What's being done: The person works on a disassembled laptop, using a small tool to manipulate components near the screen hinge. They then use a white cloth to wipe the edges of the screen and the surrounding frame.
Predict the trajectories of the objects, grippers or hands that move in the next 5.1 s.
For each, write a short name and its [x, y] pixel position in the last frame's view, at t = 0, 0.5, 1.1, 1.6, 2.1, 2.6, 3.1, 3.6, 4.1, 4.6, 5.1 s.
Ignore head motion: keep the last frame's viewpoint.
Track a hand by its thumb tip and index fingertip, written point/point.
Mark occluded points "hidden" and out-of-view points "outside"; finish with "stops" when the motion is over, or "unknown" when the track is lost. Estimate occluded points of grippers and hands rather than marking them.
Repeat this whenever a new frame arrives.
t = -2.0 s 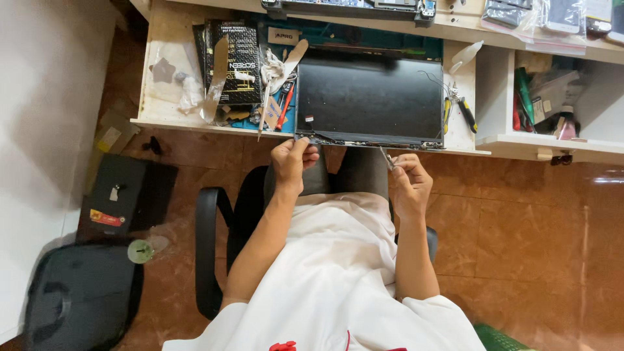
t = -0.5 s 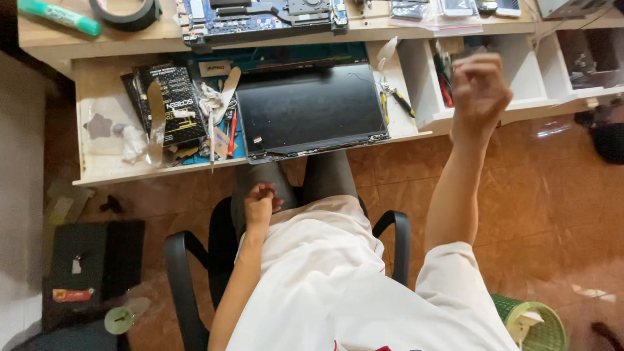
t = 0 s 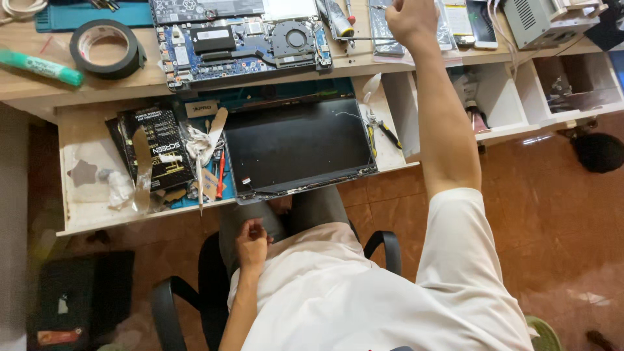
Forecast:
small metal hinge bracket: [393, 43] outside hidden hidden hidden hidden hidden hidden hidden hidden hidden
left hand: [263, 229]/[262, 221] [261, 229]/[261, 221] [265, 226]/[264, 223] [270, 226]/[268, 219] [271, 228]/[269, 218] [275, 232]/[275, 232] [236, 212]/[237, 218] [241, 214]/[248, 218] [234, 199]/[237, 194] [237, 196]/[236, 196] [245, 194]/[241, 193]
right hand: [398, 14]/[402, 16] [374, 4]/outside [385, 4]/[382, 0] [331, 205]/[330, 204] [307, 197]/[305, 197] [310, 193]/[307, 193] [309, 196]/[306, 195] [300, 198]/[299, 196] [279, 193]/[276, 193] [283, 196]/[281, 195] [283, 198]/[281, 196]

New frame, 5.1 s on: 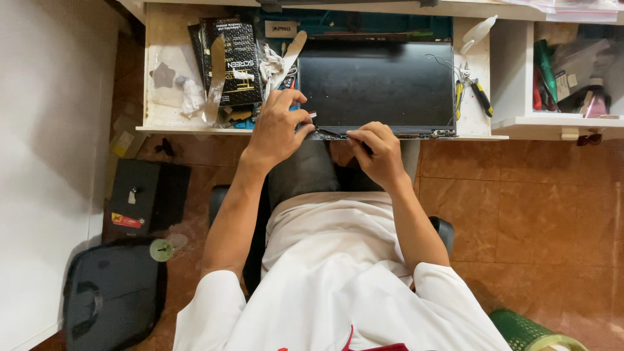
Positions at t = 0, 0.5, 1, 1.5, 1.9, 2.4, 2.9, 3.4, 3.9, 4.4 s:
flat shiny metal pry blade: [216, 80] [216, 80] [216, 80] [216, 80] [214, 84] [219, 83] [268, 97] [308, 116] [312, 130] [287, 135]
left hand: [310, 126]/[307, 123] [309, 124]/[302, 120] [309, 126]/[299, 120] [236, 105]/[240, 111] [209, 110]/[194, 108] [223, 113]/[204, 103] [268, 136]/[253, 125] [298, 148]/[285, 128] [299, 135]/[308, 127] [278, 139]/[286, 129]
right hand: [350, 137]/[349, 135] [351, 138]/[350, 136] [386, 130]/[385, 126] [477, 79]/[476, 79] [315, 108]/[316, 106] [315, 106]/[313, 105] [300, 125]/[294, 124] [311, 128]/[312, 142] [320, 146]/[322, 158] [412, 109]/[402, 118]

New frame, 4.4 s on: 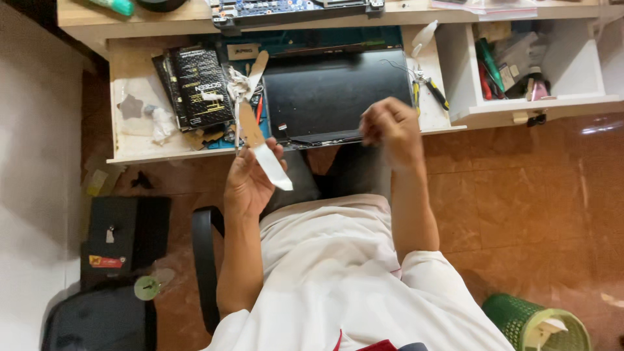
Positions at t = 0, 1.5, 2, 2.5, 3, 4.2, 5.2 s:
flat shiny metal pry blade: [260, 148] [283, 158] [292, 164] stops
small white glue bottle: [424, 36] [380, 90] [303, 153] [298, 155] [296, 156] [297, 155] [298, 151]
left hand: [251, 152]/[258, 142] [275, 163]/[281, 152] [283, 169]/[290, 157] stops
right hand: [372, 110]/[364, 118] [378, 98]/[373, 79] [311, 150]/[302, 145] [304, 149]/[299, 147] [303, 150]/[299, 148] [304, 150]/[299, 148] [294, 151]/[293, 157]

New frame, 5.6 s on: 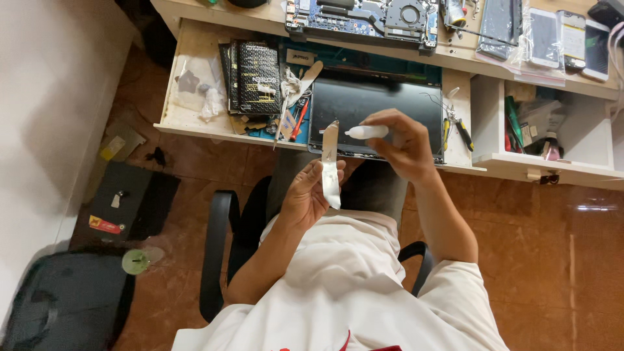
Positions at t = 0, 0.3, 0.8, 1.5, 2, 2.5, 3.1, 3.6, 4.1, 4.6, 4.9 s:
flat shiny metal pry blade: [330, 164] [324, 165] [322, 157] [240, 145] [227, 142] [240, 146] [287, 148] [319, 160] stops
small white glue bottle: [368, 132] [400, 146] [482, 89] [462, 86] stops
thin silver precision knife: [280, 121] [280, 121] [280, 121] [280, 121] [280, 121] [315, 125] [363, 131] [367, 165] [362, 163] stops
left hand: [320, 166]/[327, 159] [316, 165]/[324, 160] [312, 159]/[320, 154] [228, 150]/[243, 138] [214, 148]/[230, 138] [228, 149]/[242, 140] [279, 151]/[285, 149] [311, 162]/[316, 159] stops
right hand: [364, 138]/[364, 123] [390, 155]/[397, 136] [474, 94]/[481, 86] [505, 92]/[510, 73] [286, 111]/[283, 120] [276, 117]/[279, 121] [366, 118]/[361, 111] [355, 167]/[354, 156] [351, 161]/[352, 155] [351, 160]/[351, 156] [356, 157]/[357, 153]

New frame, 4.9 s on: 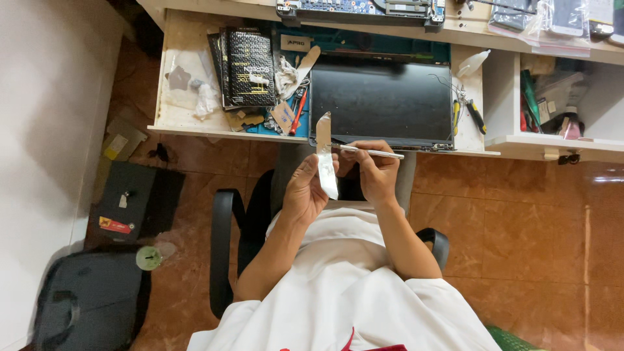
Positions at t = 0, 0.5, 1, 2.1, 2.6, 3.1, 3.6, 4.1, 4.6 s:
flat shiny metal pry blade: [325, 156] [326, 156] [324, 155] [317, 151] [294, 144] [299, 145] stops
left hand: [316, 158]/[320, 155] [316, 158]/[322, 155] [316, 158]/[320, 154] [308, 154]/[313, 149] [285, 147]/[290, 144] [290, 148]/[294, 145] stops

